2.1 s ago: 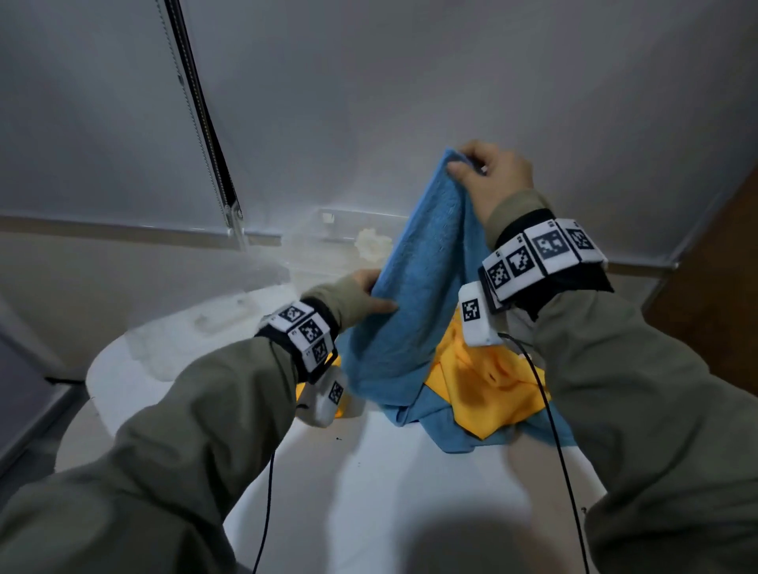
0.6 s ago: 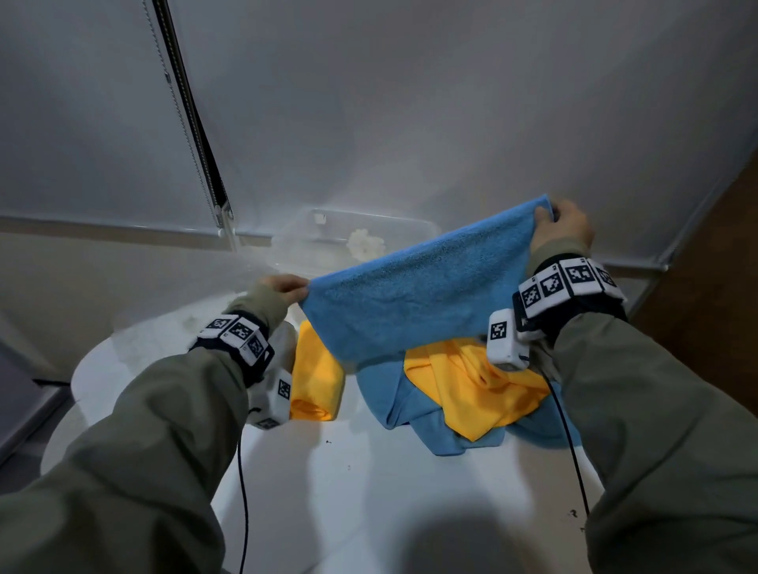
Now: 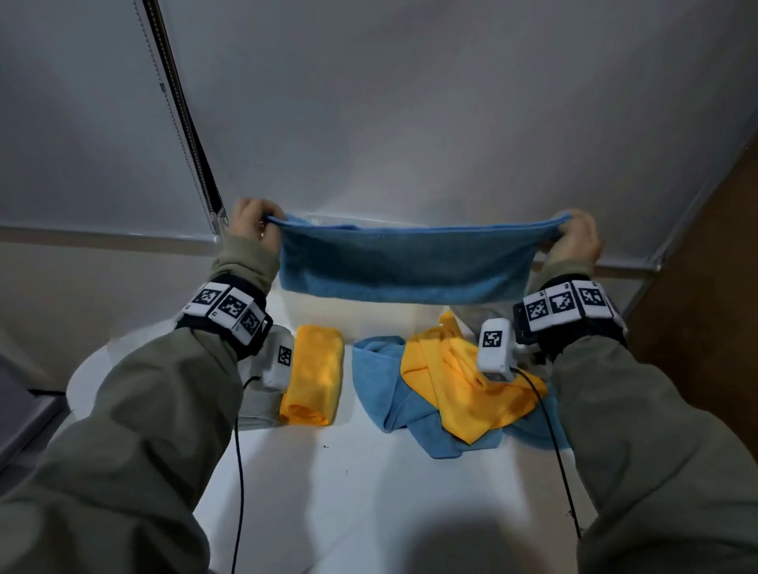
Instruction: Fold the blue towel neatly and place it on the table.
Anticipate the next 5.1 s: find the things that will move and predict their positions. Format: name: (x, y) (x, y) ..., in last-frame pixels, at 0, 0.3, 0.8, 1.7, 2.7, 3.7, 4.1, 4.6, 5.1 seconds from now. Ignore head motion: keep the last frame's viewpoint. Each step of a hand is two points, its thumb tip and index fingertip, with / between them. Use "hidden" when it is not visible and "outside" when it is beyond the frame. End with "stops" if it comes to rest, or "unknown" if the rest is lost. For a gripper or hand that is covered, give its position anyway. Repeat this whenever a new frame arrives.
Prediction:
blue towel: (405, 263) (384, 296) (384, 307) (363, 302) (344, 466) (343, 459) (347, 461) (356, 476) (343, 413)
left hand: (268, 221)/(283, 215) (374, 230)/(384, 219) (402, 243)/(412, 214) (320, 241)/(332, 244) (283, 498)/(307, 489) (301, 425)/(301, 407) (309, 464)/(306, 440) (342, 452)/(330, 433) (336, 424)/(324, 410)
right hand: (558, 226)/(549, 218) (422, 226)/(417, 228) (398, 242)/(409, 198) (438, 274)/(423, 264) (401, 476)/(394, 470) (385, 419)/(387, 390) (409, 424)/(394, 417) (383, 453)/(409, 431) (364, 376)/(370, 348)

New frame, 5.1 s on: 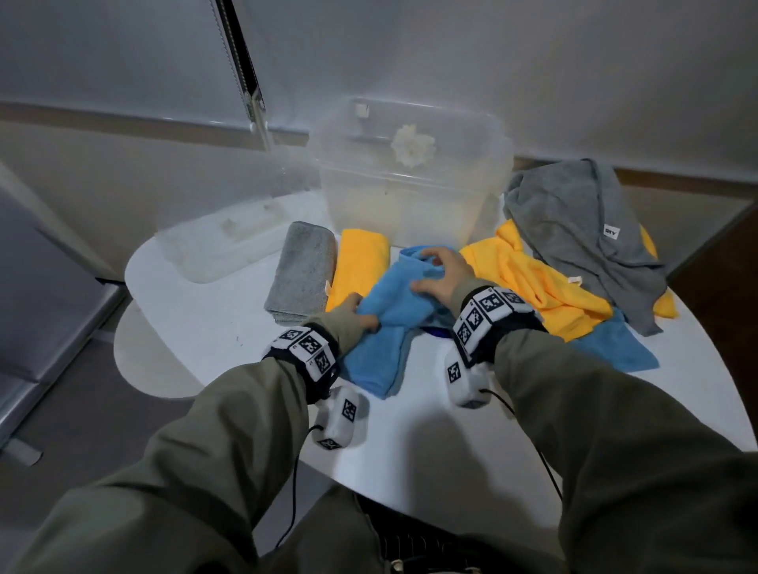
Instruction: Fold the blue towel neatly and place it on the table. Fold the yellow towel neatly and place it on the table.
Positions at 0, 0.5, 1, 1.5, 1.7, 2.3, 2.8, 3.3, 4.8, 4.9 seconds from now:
blue towel: (394, 317) (430, 265) (441, 269) (462, 316) stops
yellow towel: (535, 282) (572, 287) (584, 287) (564, 284) (561, 299) (663, 240) (597, 262) (542, 330) (593, 237) (594, 232)
blue towel: (436, 314) (436, 314) (488, 279) (572, 347) stops
left hand: (383, 328)/(369, 314) (419, 281)/(399, 258) (418, 288)/(386, 252) (458, 284)/(438, 255) (490, 273)/(476, 243) (635, 181)/(615, 165) (485, 211)/(471, 197) (427, 324)/(427, 329) (411, 216)/(412, 172) (411, 211)/(415, 167)
right hand: (413, 283)/(420, 256) (474, 327)/(478, 291) (484, 322)/(491, 290) (569, 290)/(569, 254) (585, 295)/(585, 287) (653, 107)/(693, 122) (661, 157)/(661, 131) (533, 303)/(545, 336) (725, 157)/(715, 152) (713, 161)/(702, 154)

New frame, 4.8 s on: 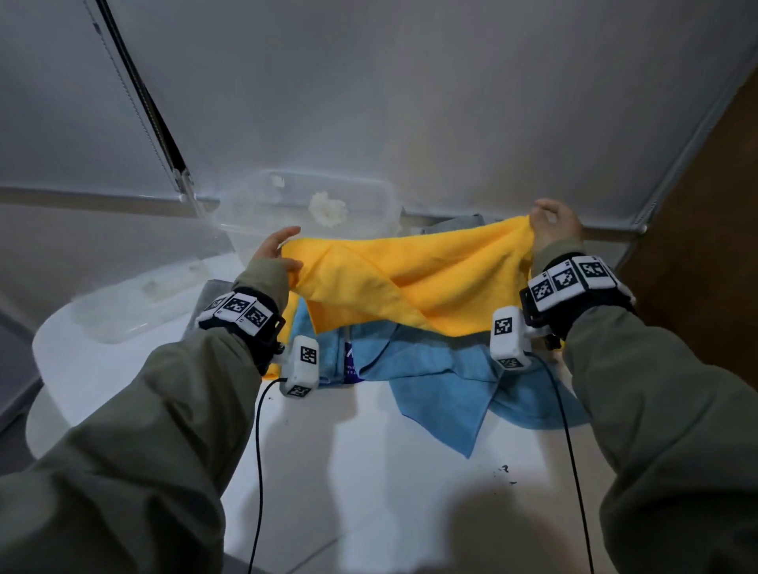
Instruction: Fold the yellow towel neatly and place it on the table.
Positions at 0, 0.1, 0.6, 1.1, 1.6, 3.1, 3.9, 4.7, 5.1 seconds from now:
yellow towel: (412, 278) (411, 273) (401, 280) (392, 262) (395, 270) (367, 309) (323, 298) (324, 288) (311, 287)
left hand: (294, 269)/(297, 231) (294, 264)/(298, 227) (283, 239)/(273, 216) (272, 241)/(266, 200) (265, 220)/(257, 211) (378, 247)/(374, 227) (255, 263)/(261, 244) (320, 238)/(322, 231) (301, 248)/(307, 237)
right hand: (538, 209)/(537, 206) (530, 213)/(527, 208) (512, 245)/(519, 222) (510, 255)/(525, 224) (524, 236)/(530, 223) (383, 243)/(382, 224) (368, 280)/(379, 261) (354, 289)/(359, 276) (390, 302)/(399, 279)

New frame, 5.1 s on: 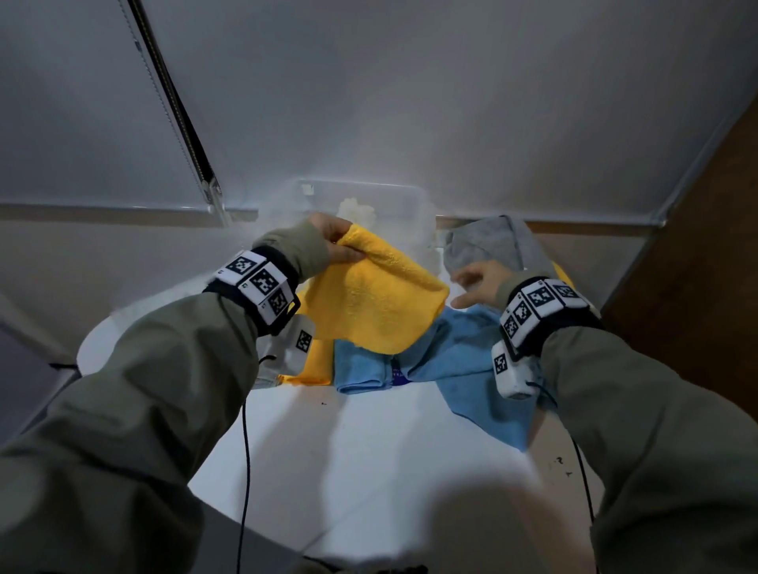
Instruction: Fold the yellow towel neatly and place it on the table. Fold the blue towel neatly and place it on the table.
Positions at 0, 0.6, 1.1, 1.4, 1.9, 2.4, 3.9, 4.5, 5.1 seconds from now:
yellow towel: (373, 293) (418, 307) (430, 379) (430, 390) (424, 380) (383, 322) (312, 326) stops
blue towel: (468, 365) (468, 365) (468, 365) (468, 365) (468, 365) (468, 365) (468, 365) (454, 344) (516, 271)
left hand: (364, 256)/(365, 245) (364, 316)/(361, 307) (394, 418)/(398, 398) (397, 392)/(396, 377) (376, 355)/(370, 354) (392, 336)/(380, 300) (335, 361)/(325, 315) (419, 328)/(412, 300) (451, 212)/(429, 200)
right hand: (447, 304)/(449, 282) (443, 285)/(439, 273) (479, 397)/(478, 383) (467, 403)/(481, 404) (444, 360)/(470, 374) (373, 281)/(378, 281) (348, 367)/(360, 341) (488, 335)/(472, 333) (573, 164)/(580, 163)

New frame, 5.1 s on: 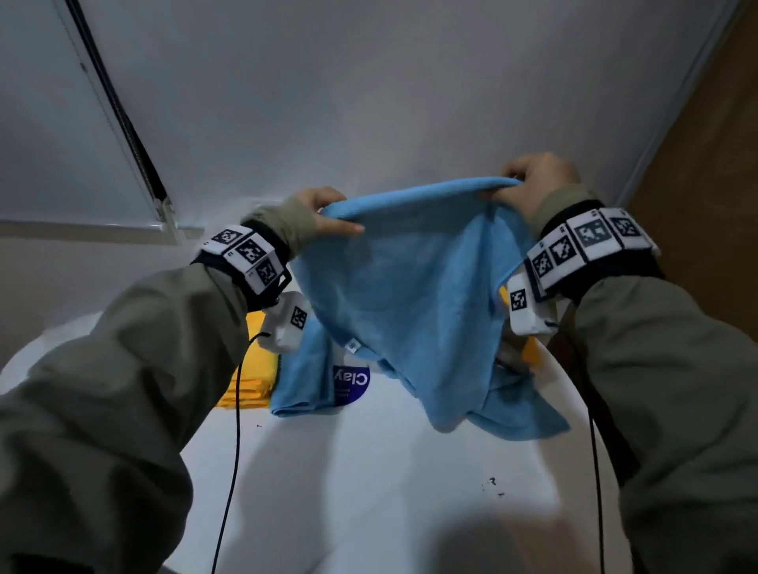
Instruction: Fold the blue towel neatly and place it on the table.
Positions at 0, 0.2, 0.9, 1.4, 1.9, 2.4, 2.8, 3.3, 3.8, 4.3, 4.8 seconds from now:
blue towel: (420, 290) (407, 280) (392, 318) (429, 296) (428, 306) (390, 334) (388, 342) (381, 334) (360, 304) (391, 289) (404, 250)
left hand: (368, 232)/(351, 222) (331, 222)/(311, 206) (406, 218)/(389, 205) (382, 298)/(360, 267) (320, 282)/(325, 282) (357, 247)/(359, 227) (370, 235)/(366, 223) (371, 229)/(380, 219) (323, 190)/(331, 178) (320, 187)/(328, 179) (335, 169)/(343, 163)
right hand: (484, 192)/(493, 191) (498, 188)/(509, 194) (381, 233)/(376, 200) (413, 173)/(410, 171) (502, 181)/(501, 182) (387, 244)/(393, 228) (374, 257)/(372, 239) (419, 247)/(400, 238) (403, 275)/(418, 270) (448, 206)/(451, 184) (467, 169)/(472, 172)

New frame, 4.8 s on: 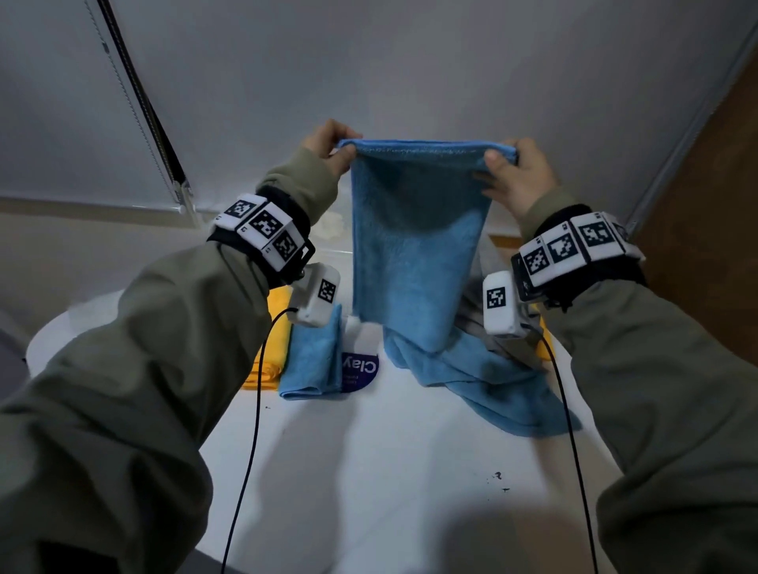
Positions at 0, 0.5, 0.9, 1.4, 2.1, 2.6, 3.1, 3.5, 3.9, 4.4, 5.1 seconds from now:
blue towel: (417, 237) (415, 353) (405, 383) (403, 388) (399, 316) (355, 312) (293, 303) (295, 310) (313, 338) (315, 348) (315, 348)
blue towel: (491, 381) (491, 381) (491, 381) (491, 381) (491, 381) (491, 381) (491, 381) (491, 381) (491, 381) (491, 381) (398, 296)
left hand: (349, 152)/(357, 145) (372, 297)/(376, 293) (361, 341)/(356, 340) (359, 355)/(359, 339) (409, 308)/(405, 271) (341, 273)/(340, 270) (297, 266)/(296, 256) (290, 271)/(288, 285) (300, 326)/(294, 301) (316, 369)/(320, 323) (416, 300)/(414, 252)
right hand: (486, 153)/(492, 156) (455, 304)/(467, 304) (441, 343)/(440, 336) (433, 346)/(432, 331) (390, 274)/(399, 264) (384, 285)/(393, 281) (311, 222)/(321, 231) (288, 316)/(302, 294) (312, 351)/(332, 336) (370, 329)/(385, 314) (416, 274)/(411, 271)

